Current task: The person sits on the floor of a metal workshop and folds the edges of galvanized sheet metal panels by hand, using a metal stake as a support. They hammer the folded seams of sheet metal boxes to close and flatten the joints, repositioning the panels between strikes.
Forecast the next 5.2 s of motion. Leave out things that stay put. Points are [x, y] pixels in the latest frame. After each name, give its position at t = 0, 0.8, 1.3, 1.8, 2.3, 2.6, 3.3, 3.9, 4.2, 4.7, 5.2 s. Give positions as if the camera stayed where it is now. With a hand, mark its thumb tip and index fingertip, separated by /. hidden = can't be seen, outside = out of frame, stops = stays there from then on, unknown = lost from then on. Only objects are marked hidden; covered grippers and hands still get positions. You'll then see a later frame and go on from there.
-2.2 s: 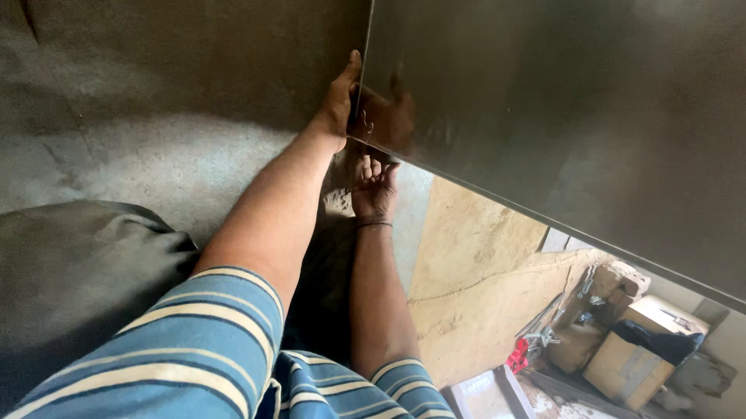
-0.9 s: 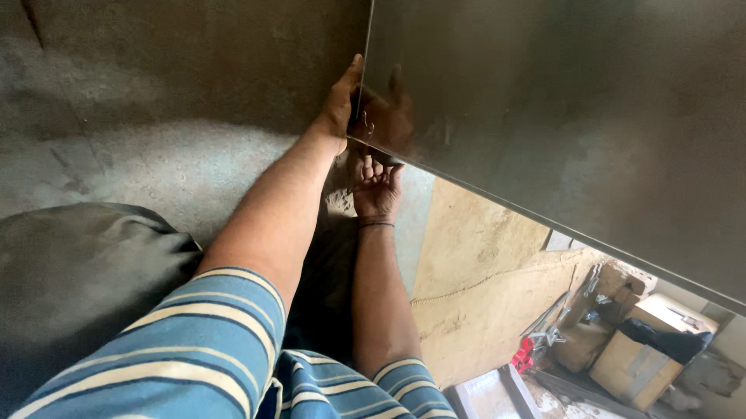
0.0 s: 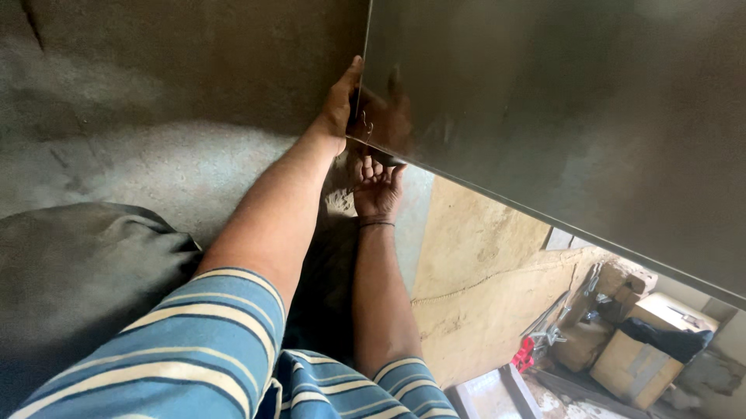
pointed steel stake: [384, 158] [384, 159] [380, 217] [307, 16] outside outside outside outside outside outside outside
left hand: [356, 60]/[383, 82] [357, 63]/[377, 87] outside outside outside outside outside outside outside outside outside
right hand: [408, 163]/[385, 147] [410, 165]/[385, 149] [406, 226]/[386, 220] outside/[309, 11] outside outside outside outside outside outside outside

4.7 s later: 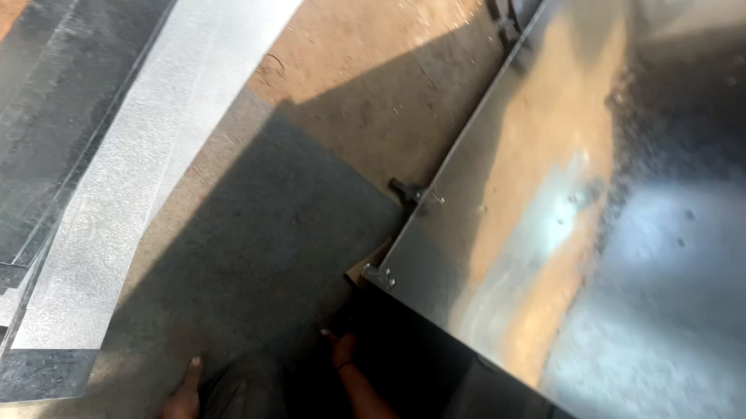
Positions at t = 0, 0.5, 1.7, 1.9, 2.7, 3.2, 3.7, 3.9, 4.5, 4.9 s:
pointed steel stake: [344, 320] [338, 353] hidden hidden hidden hidden hidden hidden hidden hidden
left hand: [202, 338]/[167, 371] [283, 336]/[256, 296] unknown
right hand: [316, 323]/[337, 325] [339, 355]/[344, 351] unknown

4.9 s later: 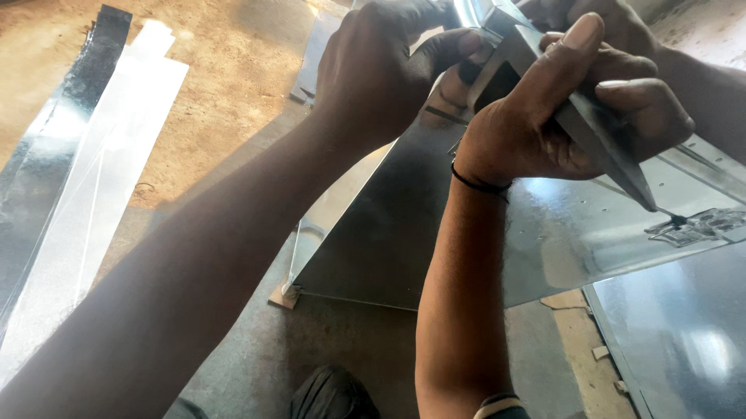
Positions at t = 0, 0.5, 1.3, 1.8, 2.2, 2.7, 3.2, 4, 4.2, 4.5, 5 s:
pointed steel stake: [559, 102] [552, 105] [552, 108] [553, 108] [547, 105] [547, 109] [155, 41] outside outside stops
left hand: [476, 37]/[455, 32] [477, 41]/[455, 35] [473, 42]/[452, 24] [470, 42]/[446, 9] [467, 43]/[450, 17] [469, 55]/[446, 5] outside/[271, 19] outside outside outside outside
right hand: [594, 38]/[605, 82] [583, 33]/[584, 81] [582, 39]/[586, 80] [574, 39]/[581, 84] [562, 42]/[572, 85] [545, 40]/[576, 71] [393, 105]/[404, 70] [491, 63]/[514, 65] stops

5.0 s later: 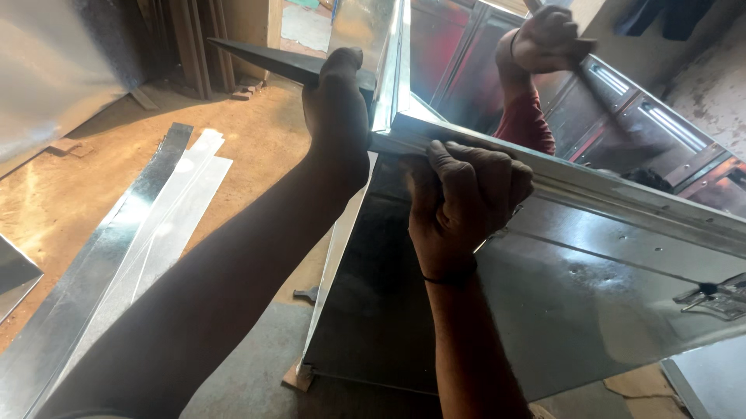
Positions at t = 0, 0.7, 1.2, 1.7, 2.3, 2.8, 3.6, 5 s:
pointed steel stake: [291, 66] [297, 65] [300, 67] [301, 67] [300, 60] [300, 54] [295, 57] outside
left hand: [349, 52]/[360, 80] [353, 55]/[362, 80] [359, 60]/[358, 95] [359, 58]/[361, 100] [364, 58]/[365, 82] [359, 58]/[364, 86] [358, 55]/[362, 81] outside
right hand: [409, 153]/[430, 156] [411, 153]/[431, 158] [409, 151]/[431, 157] [411, 152]/[432, 154] [410, 153]/[431, 156] [411, 155]/[431, 154] [413, 154]/[434, 155] outside

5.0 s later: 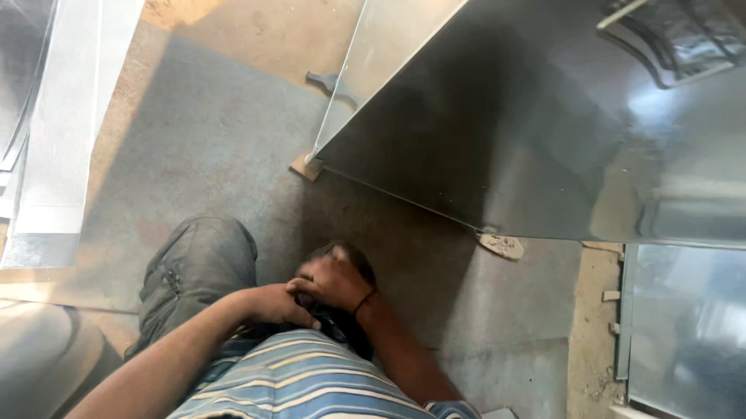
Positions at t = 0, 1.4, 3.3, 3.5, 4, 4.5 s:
pointed steel stake: [312, 305] [328, 200] hidden hidden [314, 274] [370, 309]
left hand: [318, 315]/[317, 306] [314, 168]/[309, 164] [306, 191]/[302, 182] [311, 245]/[323, 230] [292, 231]/[315, 246] [343, 307]/[331, 303]
right hand: [294, 284]/[300, 277] [334, 191]/[326, 205] [286, 248]/[291, 242] [291, 250]/[295, 237] [305, 276]/[313, 251] [354, 313]/[357, 287]

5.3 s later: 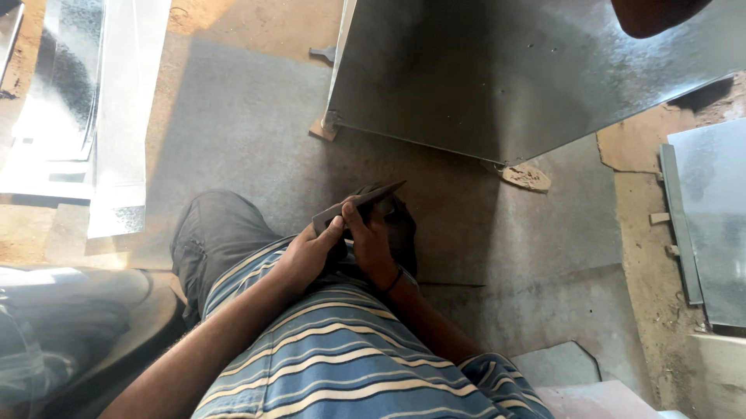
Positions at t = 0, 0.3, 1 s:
pointed steel stake: [353, 206] [344, 205] [376, 216]
left hand: [337, 218]/[347, 228] [326, 211]/[333, 222] [352, 216]/[353, 172]
right hand: [350, 205]/[340, 209] [347, 211]/[338, 197] [401, 214]/[357, 224]

